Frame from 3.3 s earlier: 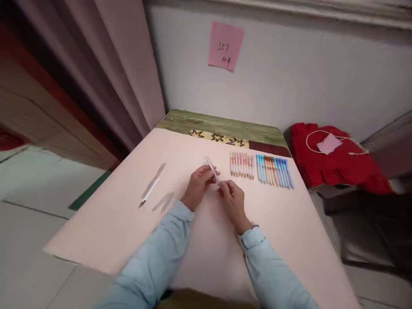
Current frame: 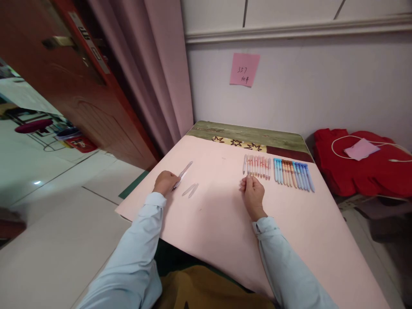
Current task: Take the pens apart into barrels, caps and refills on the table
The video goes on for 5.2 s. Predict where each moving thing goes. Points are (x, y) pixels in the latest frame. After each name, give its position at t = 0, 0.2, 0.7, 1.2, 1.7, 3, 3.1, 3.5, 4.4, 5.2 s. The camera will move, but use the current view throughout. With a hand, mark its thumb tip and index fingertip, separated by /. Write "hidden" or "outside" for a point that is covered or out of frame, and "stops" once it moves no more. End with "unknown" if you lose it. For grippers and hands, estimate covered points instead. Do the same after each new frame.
translucent pen barrel: (180, 177) (180, 177) (212, 189) (210, 193) (210, 193) (219, 187) (219, 189) (219, 189) hidden (226, 188)
white pen refill: (181, 181) (181, 181) (181, 181) (185, 179) (189, 176) (245, 179) (244, 180) (242, 181) (243, 183) (257, 178)
grey pen cap: (188, 190) (188, 190) (188, 190) (188, 190) (188, 190) (188, 190) (188, 190) (188, 190) hidden (232, 183)
left hand: (180, 180)/(177, 181) (180, 180)/(177, 181) (211, 193)/(209, 194) (180, 183)/(176, 185) (187, 180)/(185, 183) (219, 187)/(216, 186) (221, 189)/(218, 188) (224, 191)/(220, 187) (189, 192)/(189, 192) (230, 186)/(230, 187)

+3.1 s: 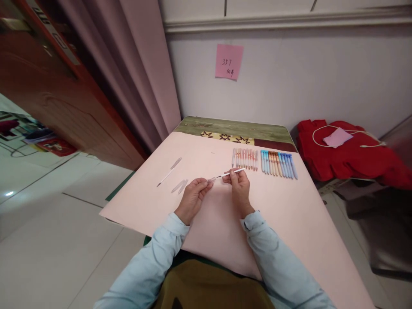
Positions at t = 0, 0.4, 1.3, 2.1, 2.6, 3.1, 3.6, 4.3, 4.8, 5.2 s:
translucent pen barrel: (207, 183) (207, 183) hidden (214, 182) (215, 182) (214, 183) (207, 179) (199, 175) (194, 172) (198, 171)
white pen refill: (230, 173) (229, 174) (230, 177) (244, 170) (242, 169) (234, 170) (219, 173) (212, 174) (204, 182) (205, 180)
grey pen cap: (177, 186) (177, 186) hidden (221, 177) (223, 177) (223, 177) (218, 177) (216, 185) (212, 191) (213, 188)
left hand: (209, 183)/(205, 182) (211, 184)/(207, 181) (177, 189)/(177, 189) (218, 180)/(218, 180) (219, 181)/(219, 181) (219, 181)/(219, 181) (218, 179)/(216, 178) (197, 170)/(201, 172) (191, 168)/(195, 165) (198, 169)/(201, 165)
right hand: (233, 171)/(231, 173) (232, 171)/(230, 173) (235, 171)/(232, 177) (245, 167)/(241, 170) (243, 168)/(240, 169) (234, 170)/(232, 173) (223, 177)/(221, 173) (214, 184)/(217, 184) (212, 192)/(213, 194) (213, 189)/(214, 191)

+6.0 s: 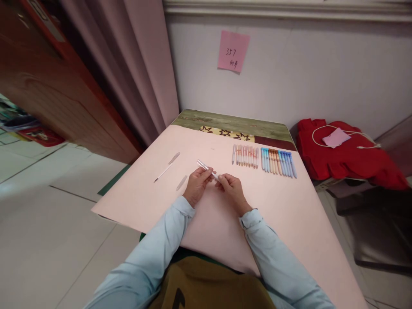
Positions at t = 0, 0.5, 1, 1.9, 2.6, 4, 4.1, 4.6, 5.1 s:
translucent pen barrel: (204, 167) (204, 166) (204, 167) (205, 167) (205, 167) (229, 151) stops
white pen refill: (162, 173) (162, 173) (162, 173) (162, 173) (162, 173) (162, 173) (170, 165) (189, 175) (223, 177)
grey pen cap: (217, 179) (216, 176) (217, 176) (216, 177) (215, 176) (228, 160) stops
left hand: (212, 170)/(212, 170) (211, 170)/(212, 170) (211, 170)/(211, 170) (211, 170)/(212, 172) (215, 172)/(215, 173) (187, 166)/(186, 167) (172, 169)/(170, 170) (186, 181)/(186, 183) (189, 182)/(185, 180)
right hand: (219, 177)/(218, 184) (219, 177)/(218, 180) (221, 175)/(218, 182) (216, 180)/(217, 183) (219, 177)/(217, 184) (241, 167)/(235, 168) (240, 168)/(235, 169) (220, 177)/(218, 175) (225, 173)/(221, 178)

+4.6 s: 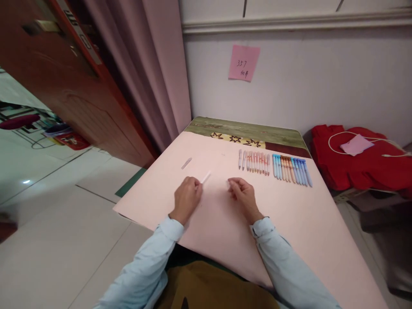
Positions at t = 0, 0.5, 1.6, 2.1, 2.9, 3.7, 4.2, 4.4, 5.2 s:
translucent pen barrel: (187, 163) (187, 163) (187, 163) (187, 163) (202, 154) (218, 154) (218, 154) (219, 154) (227, 159)
white pen refill: (205, 179) (238, 182) (232, 187) (224, 177) (233, 163) (223, 156) (221, 156) (222, 156) hidden
grey pen cap: hidden hidden (223, 189) (222, 186) (233, 177) (232, 176) (232, 176) (232, 176) (232, 171)
left hand: (199, 185)/(199, 187) (202, 186)/(198, 184) (223, 191)/(221, 192) (225, 184)/(222, 186) (203, 156)/(205, 159) (220, 155)/(220, 156) (219, 154)/(220, 155) (221, 155)/(222, 155) (228, 160)/(229, 159)
right hand: (232, 182)/(230, 181) (237, 179)/(232, 183) (229, 183)/(228, 183) (222, 190)/(225, 185) (233, 181)/(233, 180) (232, 179)/(231, 179) (232, 179)/(231, 180) (232, 179)/(231, 180) (235, 175)/(235, 177)

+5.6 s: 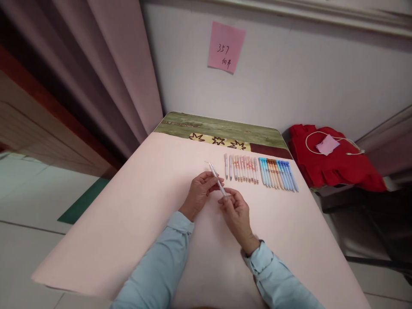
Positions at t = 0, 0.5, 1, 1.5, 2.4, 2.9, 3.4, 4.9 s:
right hand: (225, 197)/(225, 194) (226, 197)/(223, 195) (223, 198)/(224, 196) (228, 195)/(223, 201) (225, 196)/(224, 199) (229, 195)/(223, 198) (221, 198)/(221, 203) (220, 199)/(220, 199)

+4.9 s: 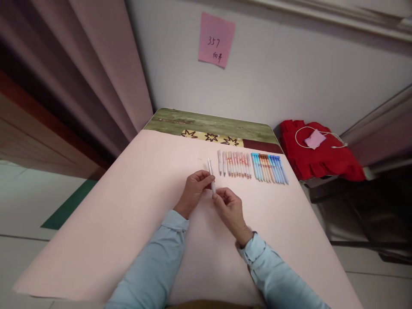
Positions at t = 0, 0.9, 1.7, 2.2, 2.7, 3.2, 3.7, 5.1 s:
white pen: (224, 164) (224, 161) (213, 175) (213, 179) (211, 186) (207, 182) (208, 182) (207, 178)
translucent pen barrel: (210, 171) (211, 161) (215, 161) stops
grey pen cap: (214, 189) (213, 173) (217, 172) stops
left hand: (215, 177)/(212, 180) (215, 188)/(219, 177) (212, 173)/(215, 169) (211, 173)/(215, 172) (206, 172)/(211, 172) (209, 173)/(210, 175) (210, 173)/(209, 175) (211, 174)/(208, 165)
right hand: (214, 196)/(214, 196) (225, 169)/(228, 170) (219, 185)/(219, 186) (218, 186)/(211, 193) (218, 187)/(207, 194) (210, 195)/(211, 199) (214, 191)/(215, 192) (218, 188)/(216, 191)

